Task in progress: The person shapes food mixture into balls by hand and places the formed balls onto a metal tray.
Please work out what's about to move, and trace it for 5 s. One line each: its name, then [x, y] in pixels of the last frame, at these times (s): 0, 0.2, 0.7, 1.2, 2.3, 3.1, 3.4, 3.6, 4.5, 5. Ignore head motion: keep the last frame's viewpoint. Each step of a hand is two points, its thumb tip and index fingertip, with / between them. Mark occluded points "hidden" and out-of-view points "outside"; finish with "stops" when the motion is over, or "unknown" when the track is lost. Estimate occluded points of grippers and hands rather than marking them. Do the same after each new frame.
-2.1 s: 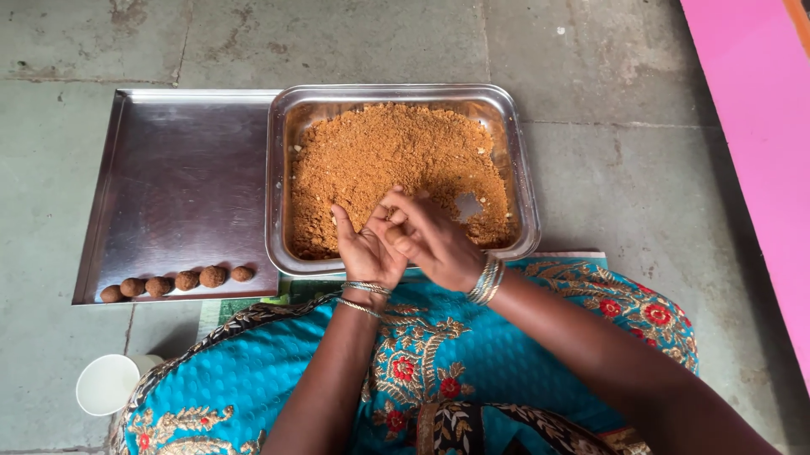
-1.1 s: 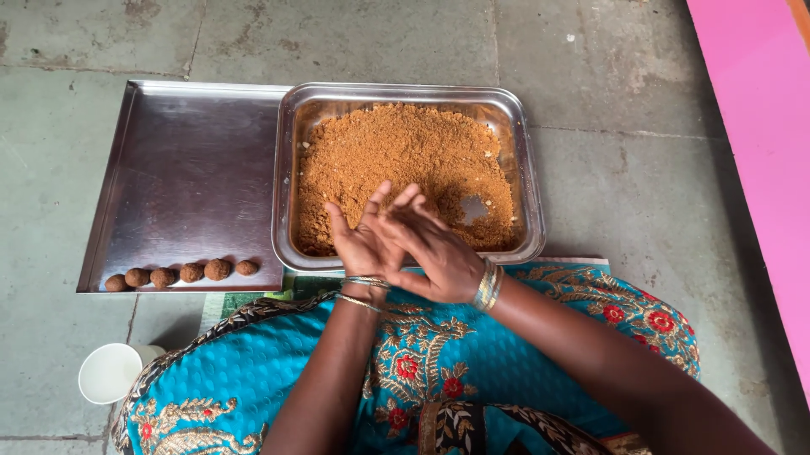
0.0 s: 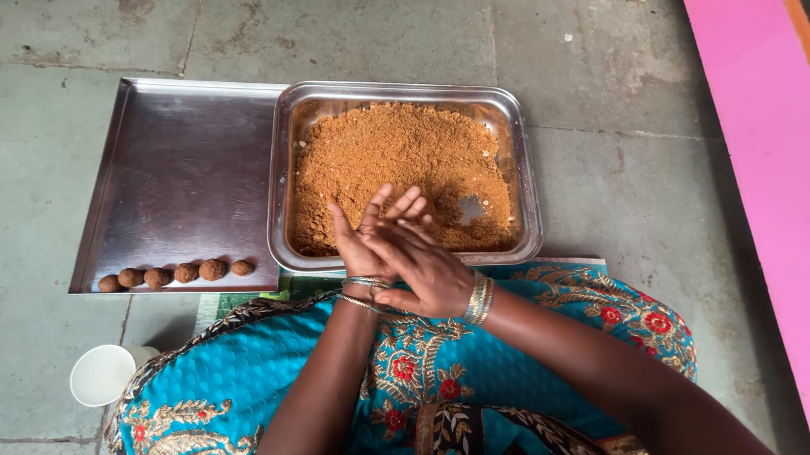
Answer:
left hand: [327, 206]/[390, 185] [327, 205]/[393, 185] [335, 205]/[403, 190] [323, 204]/[387, 184] [341, 204]/[406, 192] [329, 205]/[390, 188] [331, 207]/[394, 190] [334, 206]/[394, 190] [325, 204]/[387, 186] [333, 204]/[397, 190]
right hand: [376, 297]/[367, 236] [386, 275]/[378, 217] [371, 295]/[362, 225] [388, 281]/[383, 219] [376, 286]/[372, 224] [387, 278]/[386, 219] [382, 273]/[382, 215] [372, 296]/[363, 234] [389, 284]/[381, 228] [380, 265]/[377, 213]

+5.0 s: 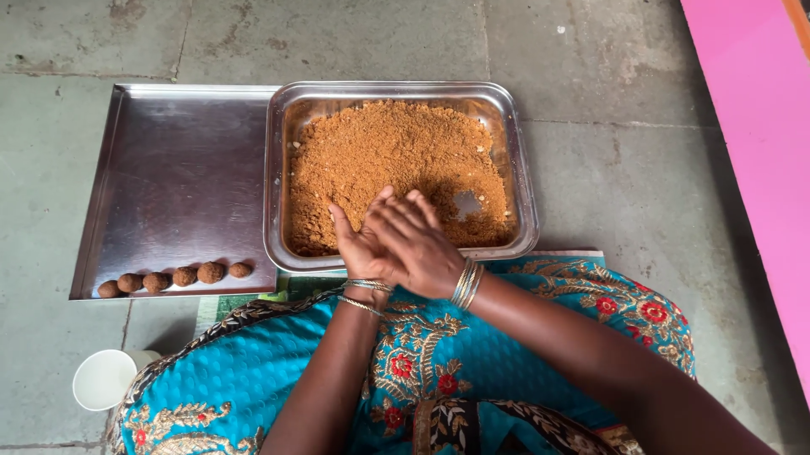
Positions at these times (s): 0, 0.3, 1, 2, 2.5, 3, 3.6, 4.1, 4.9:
right hand: [374, 265]/[371, 213] [376, 271]/[371, 218] [378, 263]/[378, 215] [383, 267]/[383, 216] [368, 285]/[360, 228] [382, 281]/[377, 228] [378, 266]/[380, 213] [365, 294]/[357, 233] [381, 258]/[383, 206]

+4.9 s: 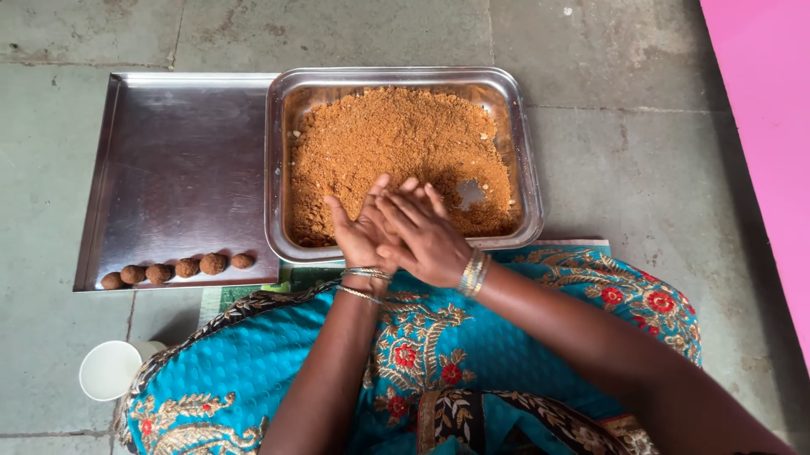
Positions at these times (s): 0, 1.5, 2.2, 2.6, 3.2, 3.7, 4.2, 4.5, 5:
left hand: [324, 197]/[389, 178] [332, 195]/[395, 181] [327, 197]/[393, 178] [319, 196]/[388, 176] [318, 196]/[384, 173] [312, 196]/[378, 173] [308, 198]/[373, 172] [311, 197]/[376, 173] [323, 196]/[389, 177]
right hand: [381, 251]/[382, 198] [372, 266]/[361, 217] [378, 258]/[377, 203] [391, 236]/[386, 187] [381, 259]/[376, 203] [376, 291]/[363, 230] [387, 267]/[378, 213] [386, 263]/[379, 212] [371, 279]/[362, 219]

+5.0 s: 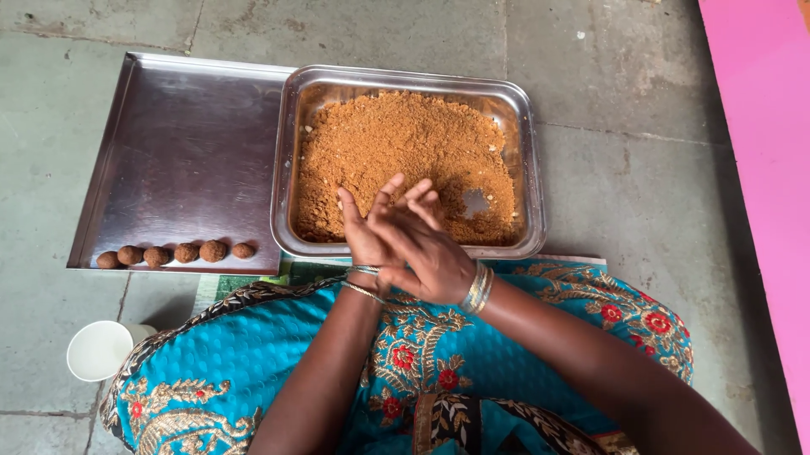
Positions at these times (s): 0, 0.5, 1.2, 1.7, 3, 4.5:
left hand: [337, 190]/[403, 177] [323, 190]/[387, 171] [329, 189]/[394, 172] [339, 192]/[404, 181] [328, 190]/[397, 171] [334, 190]/[403, 171]
right hand: [380, 275]/[375, 216] [390, 277]/[384, 218] [383, 290]/[370, 231] [391, 260]/[390, 207] [407, 246]/[408, 190] [380, 283]/[371, 220]

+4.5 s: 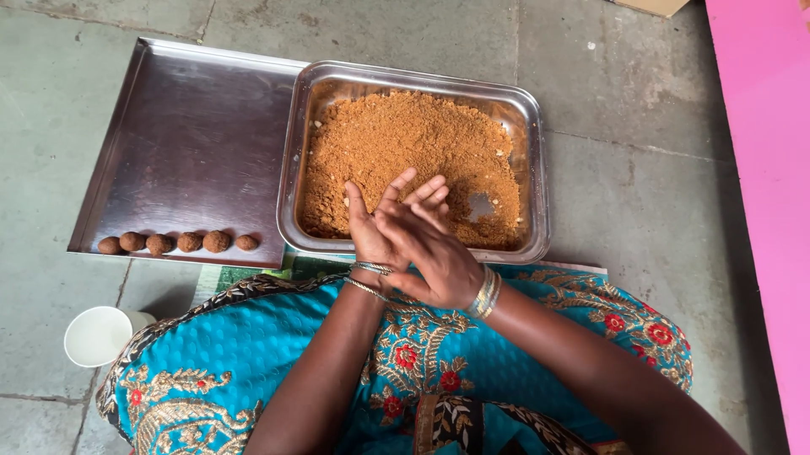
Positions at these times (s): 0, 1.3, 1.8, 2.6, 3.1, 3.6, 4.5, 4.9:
right hand: [387, 281]/[382, 216] [402, 266]/[403, 209] [387, 264]/[386, 209] [382, 283]/[379, 224] [394, 278]/[391, 212] [381, 257]/[383, 201] [385, 257]/[387, 200] [417, 233]/[416, 177]

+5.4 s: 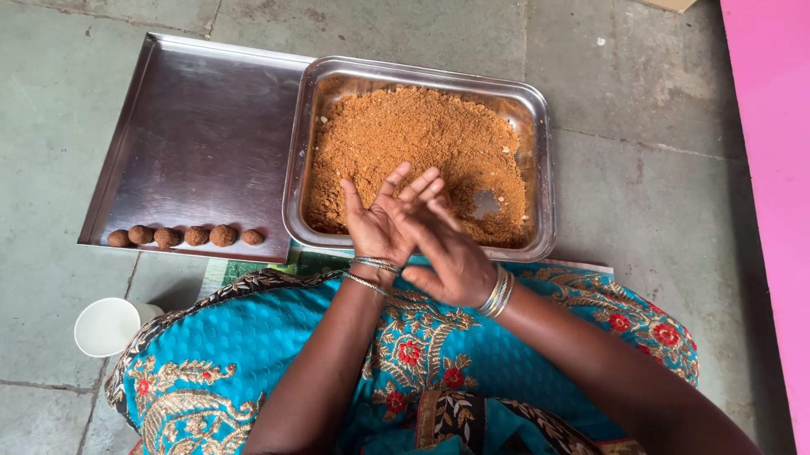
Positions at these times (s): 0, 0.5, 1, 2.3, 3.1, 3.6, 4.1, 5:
left hand: [339, 181]/[409, 164] [339, 178]/[410, 163] [354, 182]/[425, 171] [336, 179]/[409, 163] [346, 182]/[419, 169] [339, 182]/[406, 165] [349, 182]/[417, 168] [353, 187]/[420, 173]
right hand: [403, 274]/[401, 213] [403, 251]/[406, 195] [387, 262]/[387, 205] [405, 252]/[409, 195] [384, 271]/[384, 209] [395, 277]/[393, 220] [387, 255]/[391, 198] [388, 253]/[391, 198]

